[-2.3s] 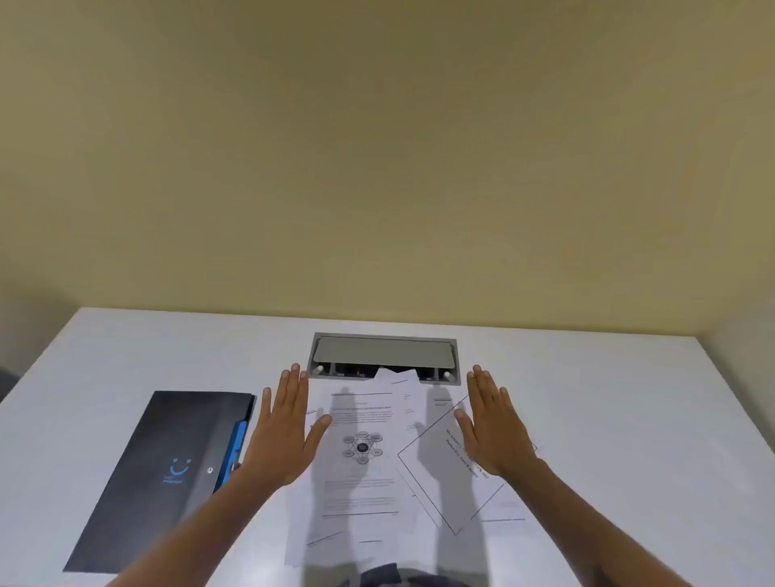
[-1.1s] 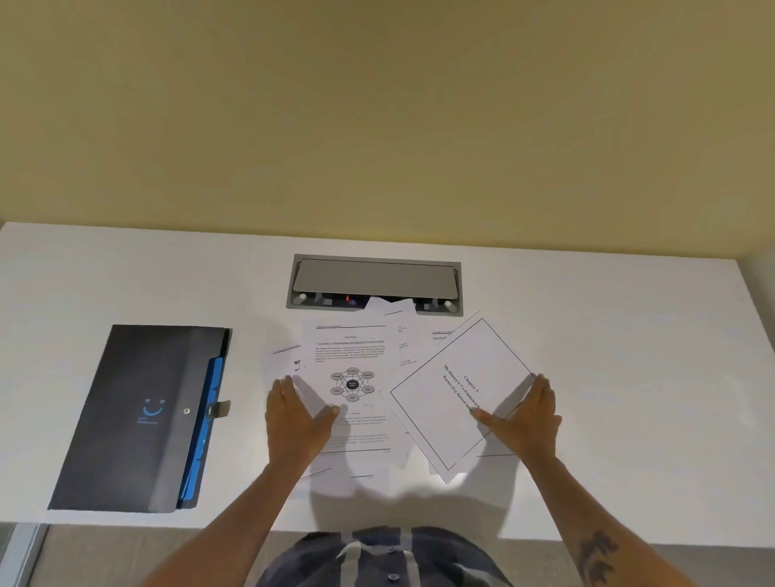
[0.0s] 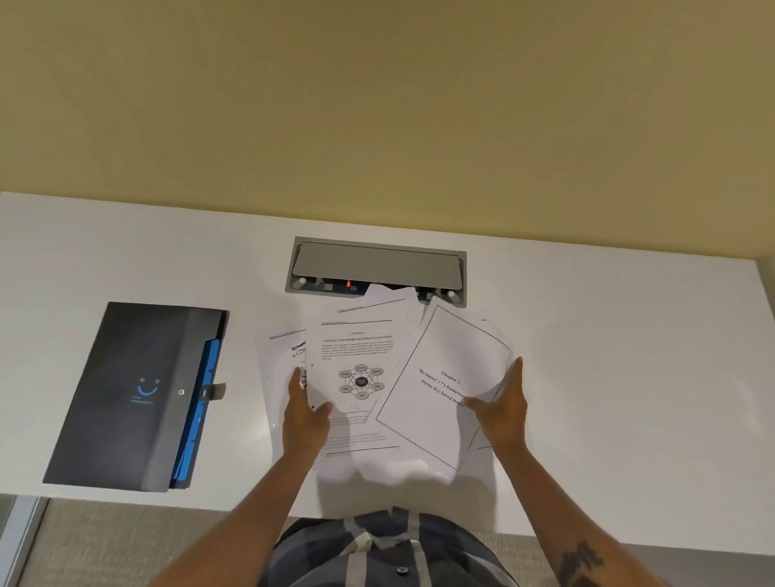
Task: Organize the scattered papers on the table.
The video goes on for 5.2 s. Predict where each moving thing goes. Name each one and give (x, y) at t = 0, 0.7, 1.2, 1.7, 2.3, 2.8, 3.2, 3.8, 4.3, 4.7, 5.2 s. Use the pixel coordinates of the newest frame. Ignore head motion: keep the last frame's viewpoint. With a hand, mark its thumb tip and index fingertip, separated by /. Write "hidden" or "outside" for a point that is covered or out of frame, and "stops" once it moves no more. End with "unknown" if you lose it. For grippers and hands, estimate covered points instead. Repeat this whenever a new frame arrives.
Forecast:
paper stack with bordered chapter title page: (444, 384) (370, 422) (358, 429) (337, 430) (312, 440) (313, 432) (331, 442) (356, 456) (367, 455) (353, 453) (357, 446)
sheet with dense paragraphs: hidden (383, 362) (383, 362) (383, 362) (388, 364) (389, 383) (410, 411) (429, 451) hidden hidden hidden
sheet with headed lists and text: (478, 385) (478, 385) (478, 385) (478, 385) (478, 385) (478, 385) (478, 385) (478, 385) (478, 385) (478, 385) (463, 383)
left hand: (330, 406)/(299, 371) (325, 429)/(318, 415) (326, 447)/(312, 428) (300, 455)/(291, 439) (279, 471)/(271, 467) (277, 466)/(269, 457) (291, 471)/(283, 456) (308, 477)/(302, 447) (326, 480)/(322, 459) (321, 488)/(312, 470) (325, 484)/(316, 469)
right hand: (463, 404)/(519, 362) (394, 418)/(431, 369) (373, 420)/(410, 373) (399, 399)/(426, 362) (384, 320)/(398, 305) (397, 345)/(406, 320) (422, 379)/(444, 345) (414, 406)/(408, 389) (412, 387)/(399, 396) (468, 372)/(488, 316) (473, 380)/(492, 319)

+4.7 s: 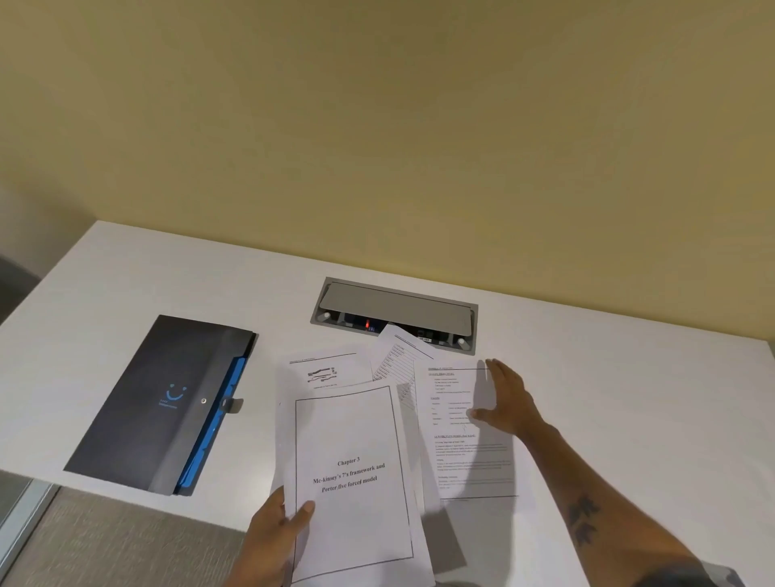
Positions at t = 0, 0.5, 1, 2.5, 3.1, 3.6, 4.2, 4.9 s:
paper stack with bordered chapter title page: (350, 478) (354, 471) (359, 464) (335, 463) (259, 464) (258, 458) (279, 457) (302, 451)
sheet with headed lists and text: (466, 430) (466, 428) (476, 449) hidden hidden hidden hidden hidden
sheet with sunburst diagram: (323, 418) (323, 418) (323, 418) (323, 418) (323, 418) (328, 415) (361, 439) hidden
left hand: (314, 507)/(308, 487) (318, 503)/(313, 485) (322, 497)/(320, 476) (299, 497)/(296, 470) (223, 507)/(218, 488) (223, 502)/(216, 483) (238, 490)/(234, 472) (262, 480)/(257, 458)
right hand: (470, 411)/(492, 361) (475, 422)/(496, 364) (488, 453)/(545, 404) (375, 419)/(361, 422) (327, 399)/(351, 330) (333, 405)/(348, 354) (363, 414)/(356, 406) (352, 407)/(338, 413)

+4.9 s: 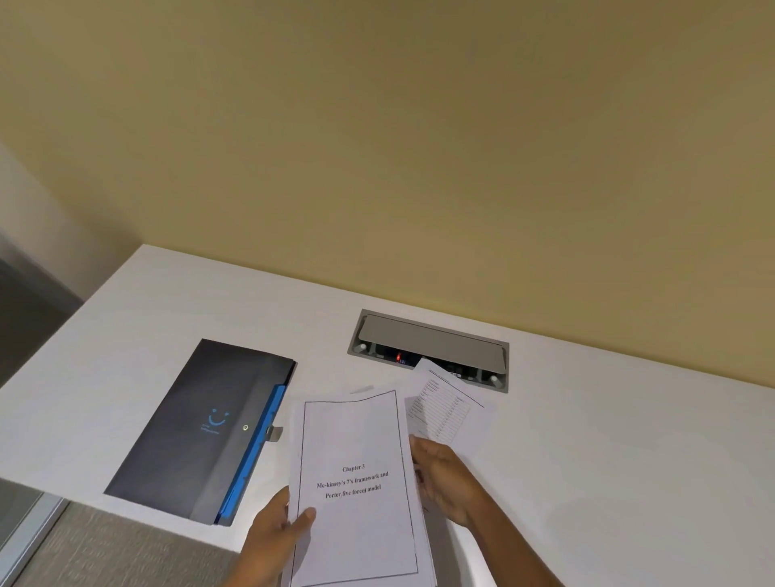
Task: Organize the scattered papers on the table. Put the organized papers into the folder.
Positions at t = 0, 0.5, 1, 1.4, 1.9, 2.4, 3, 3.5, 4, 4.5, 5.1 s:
paper stack with bordered chapter title page: (355, 484) (344, 474) (346, 463) (351, 460) (365, 463) (379, 474) (392, 474) (403, 474) (420, 436) (411, 446) (411, 433)
sheet with printed table: (438, 418) (438, 418) (433, 421) (433, 433) (448, 467) (461, 485) (462, 494) hidden hidden hidden hidden
left hand: (314, 513)/(310, 490) (304, 505)/(300, 484) (307, 489)/(302, 472) (314, 486)/(307, 469) (324, 487)/(319, 469) (336, 494)/(329, 473) (347, 488)/(342, 467) (354, 487)/(354, 473) (371, 457)/(373, 427) (373, 455)/(363, 425) (366, 439)/(365, 424)
right hand: (404, 442)/(389, 447) (434, 441)/(482, 391) (437, 448)/(473, 397) (437, 464)/(479, 415) (457, 456)/(474, 441) (478, 477)/(479, 483) (453, 465)/(446, 455) (464, 443)/(439, 449) (460, 443)/(462, 423) (451, 459)/(458, 437) (446, 450)/(456, 430)

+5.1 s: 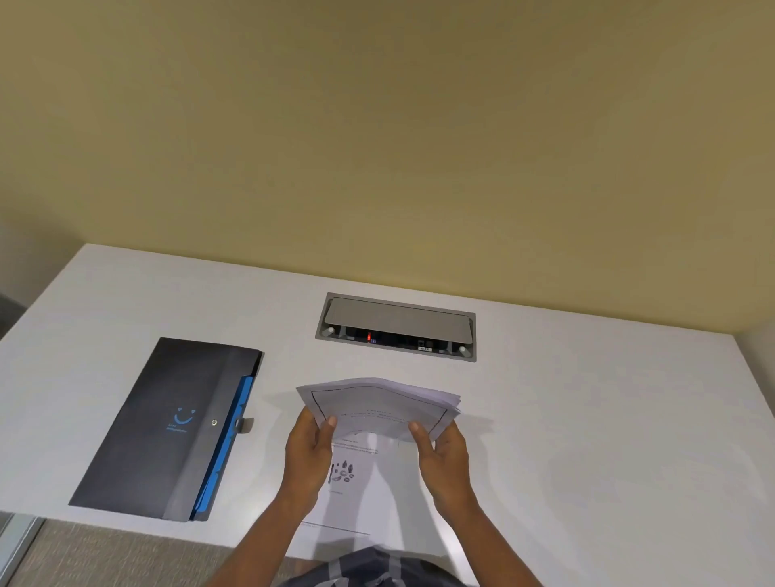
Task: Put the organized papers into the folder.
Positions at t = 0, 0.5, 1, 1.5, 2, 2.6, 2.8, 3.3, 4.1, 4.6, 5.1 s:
paper stack with bordered chapter title page: (378, 409) (377, 410) (367, 413) (265, 450) (234, 485) (273, 476) (293, 469) (341, 469) (371, 403) (371, 417) (365, 418)
sheet with petal diagrams: (343, 466) (343, 466) (343, 466) (343, 466) (329, 450) (349, 448) (361, 443) (406, 496) hidden hidden hidden
left hand: (333, 420)/(331, 406) (328, 422)/(332, 408) (328, 417)/(325, 403) (221, 457)/(221, 449) (187, 499)/(188, 489) (228, 479)/(230, 464) (250, 463)/(251, 456) (298, 450)/(296, 460) (334, 412)/(324, 388) (334, 429)/(325, 402) (327, 439)/(319, 411)
right hand: (413, 422)/(422, 401) (410, 424)/(417, 407) (402, 423)/(405, 406) (365, 430)/(381, 408) (352, 453)/(381, 394) (384, 435)/(392, 425) (393, 425)/(389, 411) (382, 451)/(372, 435) (411, 411)/(416, 388) (405, 427)/(411, 409) (395, 436)/(402, 418)

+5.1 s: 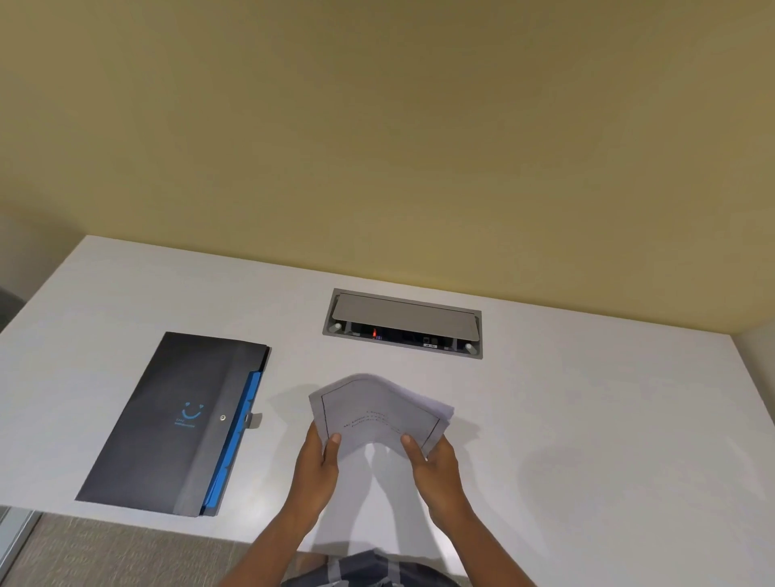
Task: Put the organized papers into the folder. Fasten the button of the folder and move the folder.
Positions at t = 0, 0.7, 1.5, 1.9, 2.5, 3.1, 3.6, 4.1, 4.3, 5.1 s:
black and blue folder with smiley logo: (178, 420) (174, 417) (181, 416) (275, 428) (379, 424) (379, 422) (382, 423) (391, 421) (392, 422) (394, 433)
paper stack with bordered chapter title page: (378, 414) (398, 461) (408, 462) (455, 443) (508, 425) (440, 417) (415, 406) (396, 405) (395, 407) (426, 424)
left hand: (340, 435)/(331, 408) (224, 445)/(205, 416) (210, 453)/(202, 411) (275, 451)/(275, 405) (371, 433)/(369, 400) (377, 429)/(376, 398) (381, 429)/(377, 407) (377, 428)/(379, 405) (377, 427)/(378, 405) (423, 440)/(425, 441)
right hand: (408, 432)/(414, 414) (425, 471)/(425, 460) (436, 473)/(437, 461) (489, 458)/(488, 443) (549, 414)/(547, 397) (471, 389)/(462, 382) (431, 396)/(438, 375) (392, 403)/(403, 390) (391, 406)/(399, 393) (424, 426)/(433, 408)

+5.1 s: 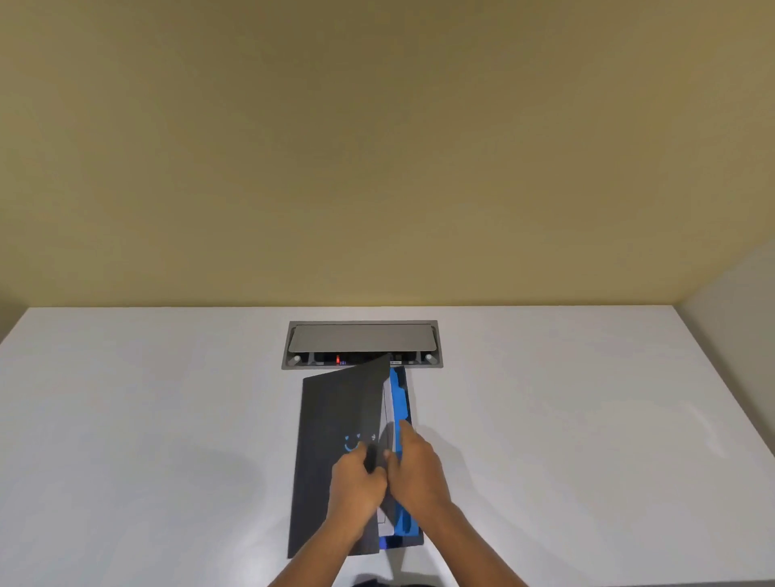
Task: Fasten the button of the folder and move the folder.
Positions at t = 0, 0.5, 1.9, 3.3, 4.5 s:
black and blue folder with smiley logo: (351, 458) (349, 462) (348, 459) (227, 463) (216, 363)
left hand: (382, 459)/(385, 460) (397, 496)/(375, 462) (379, 511)/(370, 454) (170, 473)/(171, 477) (177, 372)/(180, 375)
right hand: (384, 445)/(392, 425) (433, 477)/(431, 463) (387, 434)/(387, 442) (274, 468)/(282, 456) (239, 386)/(264, 361)

